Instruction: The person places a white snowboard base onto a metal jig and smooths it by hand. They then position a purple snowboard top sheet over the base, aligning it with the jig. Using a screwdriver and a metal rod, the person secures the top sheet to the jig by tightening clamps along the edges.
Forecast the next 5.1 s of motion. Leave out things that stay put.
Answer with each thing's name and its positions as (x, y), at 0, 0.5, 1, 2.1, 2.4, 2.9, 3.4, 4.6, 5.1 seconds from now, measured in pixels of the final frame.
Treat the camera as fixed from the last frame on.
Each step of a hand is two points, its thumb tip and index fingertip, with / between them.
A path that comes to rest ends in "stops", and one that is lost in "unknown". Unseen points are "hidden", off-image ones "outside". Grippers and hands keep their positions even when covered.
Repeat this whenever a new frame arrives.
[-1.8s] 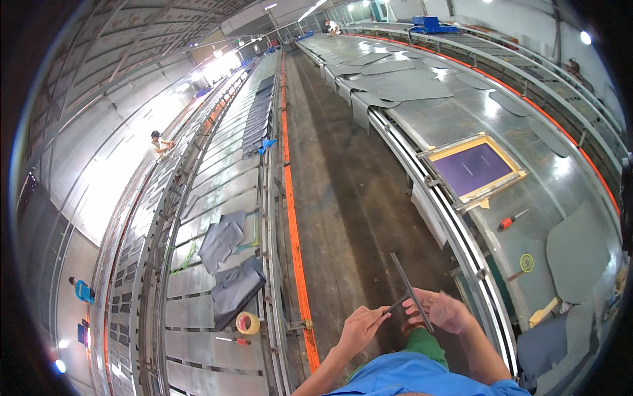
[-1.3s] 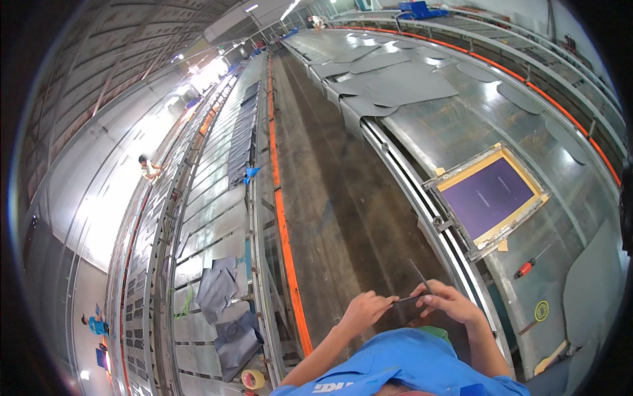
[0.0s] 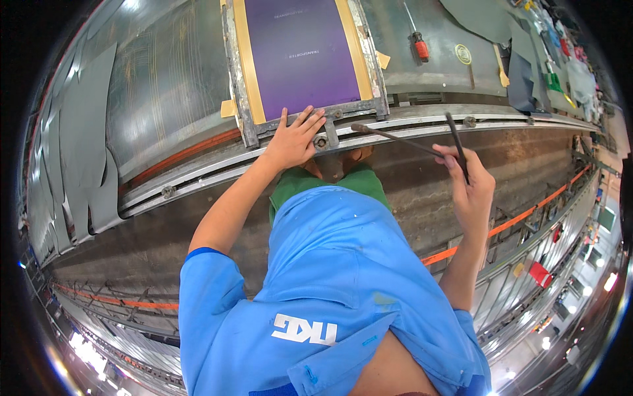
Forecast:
dark metal T-handle socket wrench: (420, 147) (385, 114) (406, 70) (333, 115) (328, 134) (326, 124) (324, 116) (319, 114) (329, 101)
left hand: (312, 143)/(322, 118) (334, 147)/(329, 119) (337, 145)/(330, 118) (340, 145)/(330, 119) (341, 145)/(332, 121) (348, 144)/(338, 116) (352, 134)/(342, 107) stops
right hand: (449, 158)/(444, 147) (411, 116)/(411, 108) (441, 83)/(438, 76) (363, 108)/(355, 92) (351, 117)/(324, 111) (359, 98)/(313, 72) (361, 96)/(327, 86) (363, 99)/(328, 90) (349, 89)/(350, 68)

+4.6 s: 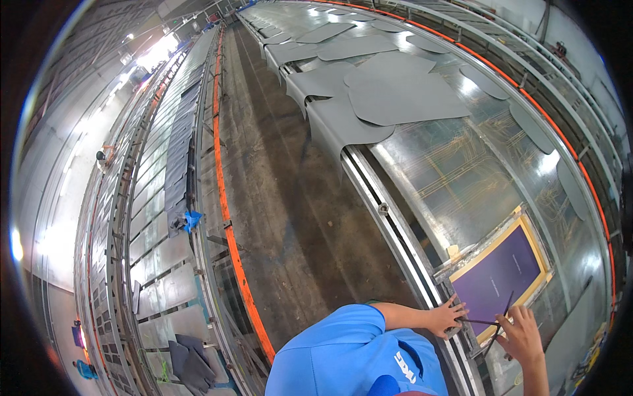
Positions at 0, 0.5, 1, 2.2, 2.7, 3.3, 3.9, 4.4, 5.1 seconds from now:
dark metal T-handle socket wrench: (485, 322) (485, 321) (483, 324) (486, 329) (483, 325) (483, 327) (501, 382) (512, 378) (501, 351)
left hand: (444, 342)/(461, 327) (445, 341)/(461, 326) (444, 340)/(460, 327) (446, 341)/(461, 327) (444, 342)/(458, 330) (440, 338)/(455, 324) (480, 312)/(494, 295) (476, 313)/(490, 296) (467, 310)/(480, 300)
right hand: (499, 340)/(502, 321) (497, 329)/(508, 323) (502, 321)/(494, 324) (499, 344)/(510, 332) (498, 329)/(505, 325) (479, 334)/(486, 333) outside (548, 392)/outside (518, 376)/(497, 383)

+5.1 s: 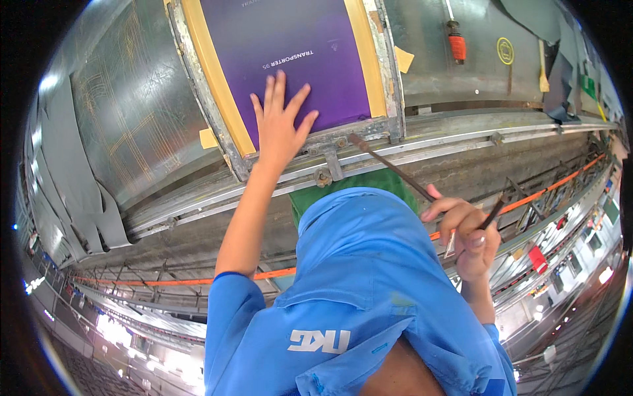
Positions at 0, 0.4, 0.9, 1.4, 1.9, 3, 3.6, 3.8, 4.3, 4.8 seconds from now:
dark metal T-handle socket wrench: (410, 180) (381, 203) (415, 225) (422, 239) (433, 255) (364, 227) (426, 261) (433, 273) (373, 202) (328, 162)
left hand: (316, 113)/(309, 86) (337, 145)/(336, 128) (348, 135)/(344, 130) (349, 132)/(340, 121) (344, 123)/(330, 115) (301, 109)/(289, 105) (307, 118)/(309, 105) (295, 123)/(295, 113) (241, 166)/(239, 155) (335, 151)/(330, 138)
right hand: (487, 233)/(459, 240) (444, 232)/(415, 229) (466, 252)/(437, 237) (465, 266)/(438, 253) (470, 275)/(445, 262) (365, 229)/(358, 236) (438, 268)/(420, 266) (460, 279)/(431, 269) (369, 176)/(368, 181) (293, 212)/(327, 190)

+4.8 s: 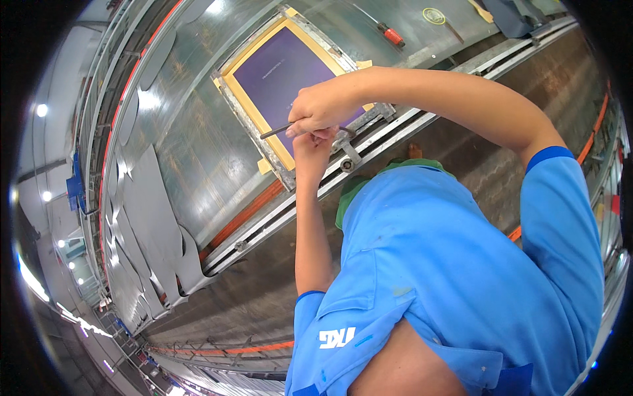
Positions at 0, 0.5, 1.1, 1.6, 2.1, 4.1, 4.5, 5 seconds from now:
dark metal T-handle socket wrench: (321, 126) (310, 138) (308, 135) (310, 136) (347, 108) (346, 117) (359, 119) (360, 110)
left hand: (334, 128)/(331, 125) (325, 133)/(322, 138) (329, 132)/(328, 144) (336, 134)/(336, 139) (358, 110)/(355, 108) (307, 68)/(327, 73) (375, 44)/(378, 32) (353, 115)/(346, 112)
right hand: (290, 136)/(318, 133) (284, 148)/(313, 145) (290, 144)/(320, 140) (300, 147)/(327, 141) (325, 89)/(298, 92) (349, 106)/(355, 110) (367, 104)/(346, 84) (379, 89)/(362, 80)

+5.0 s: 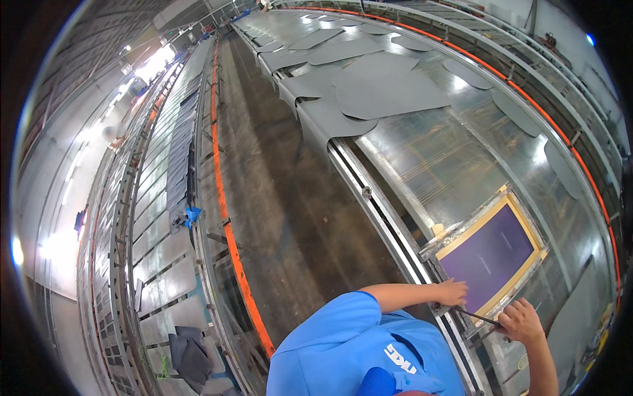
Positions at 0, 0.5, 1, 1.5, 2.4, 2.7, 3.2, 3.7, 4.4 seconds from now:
dark metal T-handle socket wrench: (485, 319) (485, 325) (475, 314) (478, 319) (475, 319) (476, 315) (478, 306) (486, 303) (504, 314)
left hand: (464, 305)/(465, 298) (455, 307)/(459, 300) (451, 307)/(458, 300) (448, 306)/(452, 305) (440, 301)/(455, 296) (441, 301)/(455, 298) (451, 280)/(448, 277) (448, 278)/(441, 275) (456, 284)/(455, 278)
right hand: (495, 331)/(505, 322) (498, 333)/(502, 325) (491, 317)/(485, 321) (498, 335)/(501, 323) (483, 320)/(480, 328) (472, 315)/(484, 319) (462, 317)/(477, 329) (477, 298)/(471, 308) (509, 322)/(498, 339)

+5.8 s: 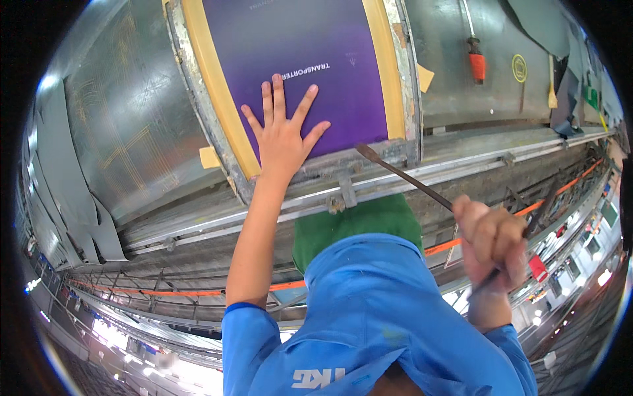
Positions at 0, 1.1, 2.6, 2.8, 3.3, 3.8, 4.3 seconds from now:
dark metal T-handle socket wrench: (435, 196) (329, 265) (441, 226) (467, 220) (440, 204) (406, 236) (354, 257)
left hand: (327, 123)/(316, 87) (320, 169)/(310, 149) (308, 181)/(304, 158) (313, 185)/(308, 160) (349, 106)/(344, 66) (323, 176)/(319, 154) (323, 171)/(322, 150)
right hand: (532, 260)/(502, 267) (308, 264)/(328, 250) (524, 248)/(493, 267) (552, 251)/(522, 264) (529, 221)/(498, 251) (486, 259)/(449, 276) (344, 293)/(342, 277)

